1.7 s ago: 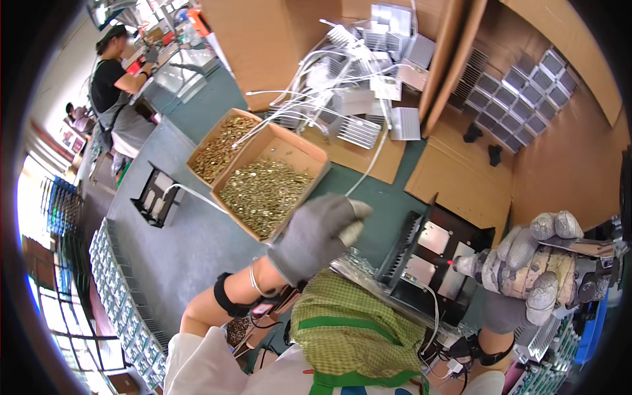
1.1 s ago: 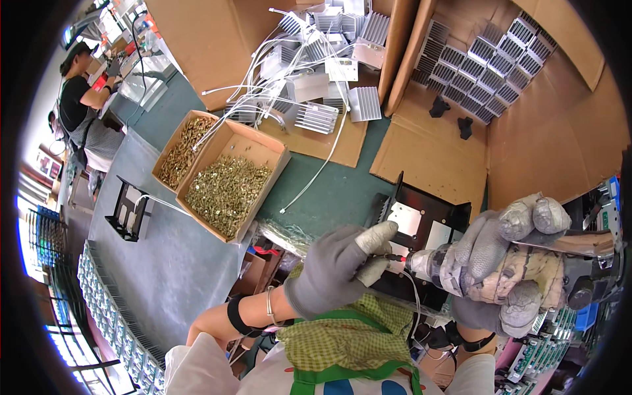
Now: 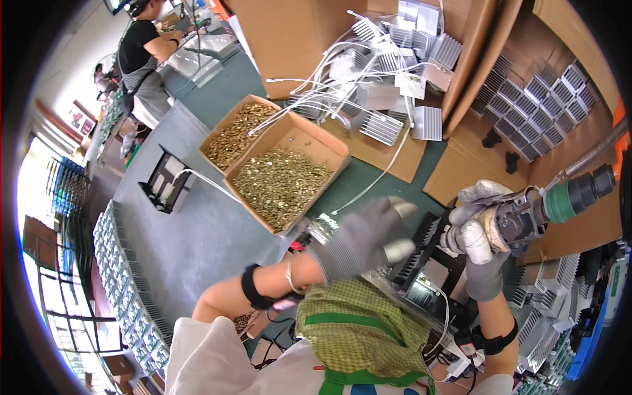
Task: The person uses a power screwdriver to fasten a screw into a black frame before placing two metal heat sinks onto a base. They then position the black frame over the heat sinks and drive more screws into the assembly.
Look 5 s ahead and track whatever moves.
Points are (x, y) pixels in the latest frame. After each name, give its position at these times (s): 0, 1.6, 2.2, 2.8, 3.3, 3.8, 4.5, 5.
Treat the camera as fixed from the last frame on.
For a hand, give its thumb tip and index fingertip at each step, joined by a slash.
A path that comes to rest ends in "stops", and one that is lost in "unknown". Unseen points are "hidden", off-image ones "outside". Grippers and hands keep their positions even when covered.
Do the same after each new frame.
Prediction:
pneumatic power screwdriver: (509, 223) (504, 212) (503, 212) (504, 218) (503, 218) (501, 218) (501, 216) (504, 211)
black frame with attached heat sinks: (432, 265) (448, 274) stops
left hand: (407, 247)/(409, 206) (428, 282)/(422, 232) stops
right hand: (462, 225)/(480, 188) (486, 216)/(476, 192) (459, 216)/(478, 181) (461, 222)/(477, 187) (450, 224)/(469, 190) (476, 225)/(464, 196) (500, 208)/(472, 188) (485, 212)/(473, 190)

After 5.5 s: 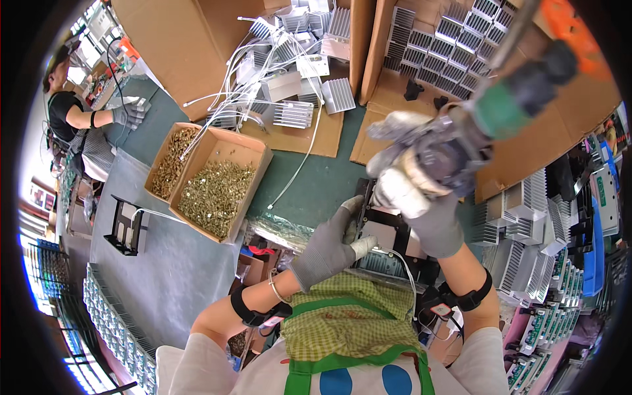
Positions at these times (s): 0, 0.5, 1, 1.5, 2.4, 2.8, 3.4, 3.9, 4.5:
pneumatic power screwdriver: (446, 153) (449, 162) (445, 167) (427, 148) (426, 166) (435, 156) (440, 165) (432, 167) (491, 121)
right hand: (396, 185)/(392, 146) (398, 175)/(408, 140) (382, 186)/(402, 136) (377, 178)/(389, 134) (370, 197)/(379, 145) (378, 192)/(379, 156) (376, 190)/(393, 137) (372, 193)/(381, 140) (448, 141)/(444, 105)

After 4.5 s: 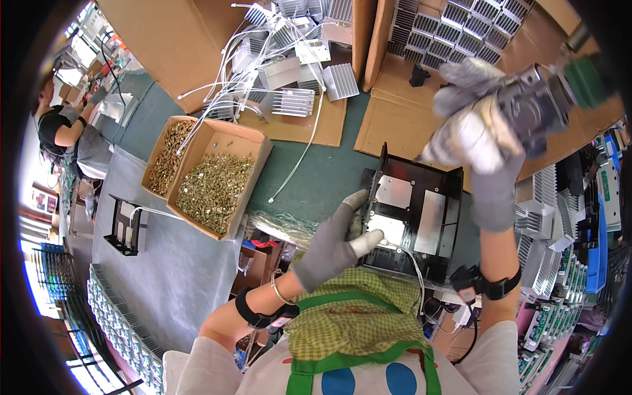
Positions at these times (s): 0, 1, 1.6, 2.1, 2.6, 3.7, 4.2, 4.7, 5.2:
pneumatic power screwdriver: (513, 114) (495, 123) stops
black frame with attached heat sinks: (411, 217) (409, 233) (428, 231) (194, 187) (107, 218) stops
heat sink with white wire: hidden hidden hidden hidden hidden (468, 311) (407, 241) (379, 238) (377, 237)
left hand: (374, 229)/(360, 190) (360, 157)/(383, 150) (378, 163)/(386, 147) (150, 213)/(149, 173) (89, 214)/(78, 219) (375, 206)/(382, 146) (370, 179)/(377, 164) (396, 169)/(393, 147) (454, 22)/outside
right hand: (464, 132)/(457, 92) (494, 212)/(467, 231) (536, 221)/(514, 237) (453, 73)/(421, 50) (449, 130)/(442, 118) (480, 334)/(462, 241) (408, 263)/(419, 219) (378, 259)/(388, 219) (372, 259)/(383, 216)

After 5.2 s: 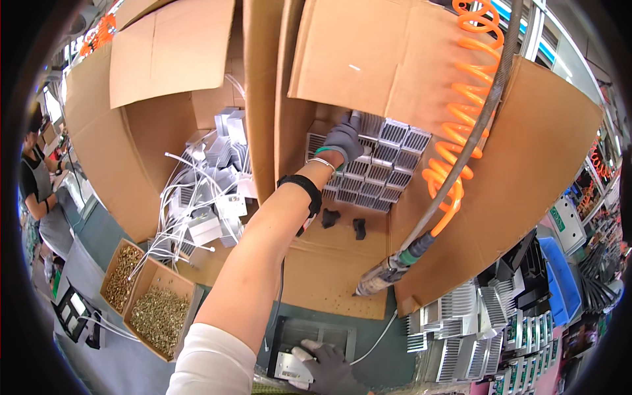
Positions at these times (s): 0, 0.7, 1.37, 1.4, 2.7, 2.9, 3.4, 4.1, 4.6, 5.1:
small aluminum heat sink: hidden (362, 131) (307, 271) (308, 276) (296, 332) (298, 335) (301, 336) (300, 335) (301, 337) (292, 338)
small aluminum heat sink: hidden (364, 120) (308, 252) (309, 257) (292, 274) stops
long aluminum heat sink: hidden hidden hidden hidden (458, 291) (458, 291) (458, 291) (457, 283) (464, 323) (345, 355)
left hand: (365, 151)/(351, 111) (366, 147)/(339, 112) (314, 286)/(283, 238) (313, 288)/(282, 241) (285, 318)/(286, 315) (286, 322)/(287, 316) (288, 324)/(288, 319) (288, 323)/(289, 318) (291, 323)/(291, 316) outside
right hand: (293, 382)/(297, 351) (293, 384)/(295, 353) (308, 308)/(349, 268) (306, 301)/(345, 263) (308, 318)/(307, 312) (305, 324)/(307, 312) (443, 309)/(465, 292) (442, 299)/(463, 284) (462, 344)/(486, 305) (369, 357)/(356, 339)

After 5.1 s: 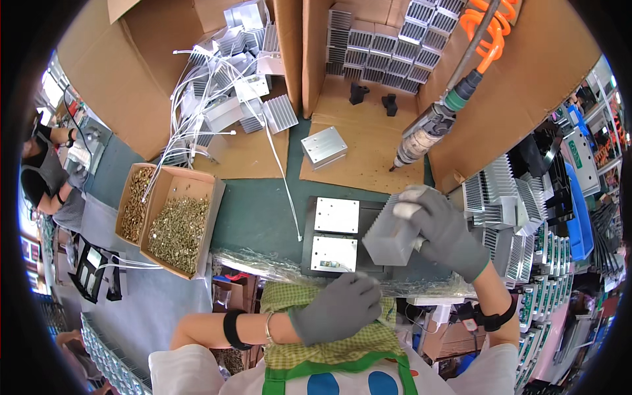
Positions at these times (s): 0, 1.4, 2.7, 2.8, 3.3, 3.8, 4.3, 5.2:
long aluminum heat sink: (393, 232) (385, 241) (367, 236) stops
black metal frame: hidden hidden (373, 215) (338, 209) (279, 172) (240, 159) (204, 160) (365, 226)
left hand: (362, 311)/(370, 300) (379, 283)/(392, 218) (334, 253)/(306, 192) (293, 214)/(291, 189) (246, 193)/(284, 187) (234, 186)/(268, 186) (216, 180)/(234, 180) (343, 237)/(318, 194)
right hand: (416, 237)/(404, 211) (501, 179)/(510, 161) (338, 269)/(338, 237) (388, 290)/(378, 264) (384, 301)/(363, 294) (325, 253)/(329, 244) (344, 261)/(347, 254) (387, 265)/(378, 256)

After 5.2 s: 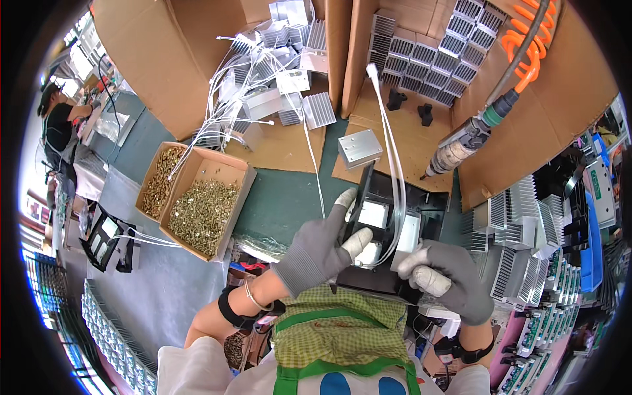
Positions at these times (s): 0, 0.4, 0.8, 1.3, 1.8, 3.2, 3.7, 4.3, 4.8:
pneumatic power screwdriver: (461, 144) (461, 144) (461, 144) (461, 144) (461, 144) (462, 148) (499, 195) (432, 207) (458, 183)
left hand: (372, 237)/(351, 192) (368, 233)/(352, 190) (361, 227)/(345, 189) (351, 237)/(339, 204) (347, 230)/(339, 199) (185, 186)/(194, 180) (313, 218)/(327, 213) (333, 224)/(351, 229) (348, 240)/(343, 245)
right hand: (412, 268)/(404, 259) (382, 254)/(391, 239) (400, 281)/(399, 278) (418, 258)/(427, 226) (416, 263)/(423, 238) (447, 158)/(453, 131) (528, 226)/(523, 135) (473, 265)/(491, 147) (444, 215)/(468, 146)

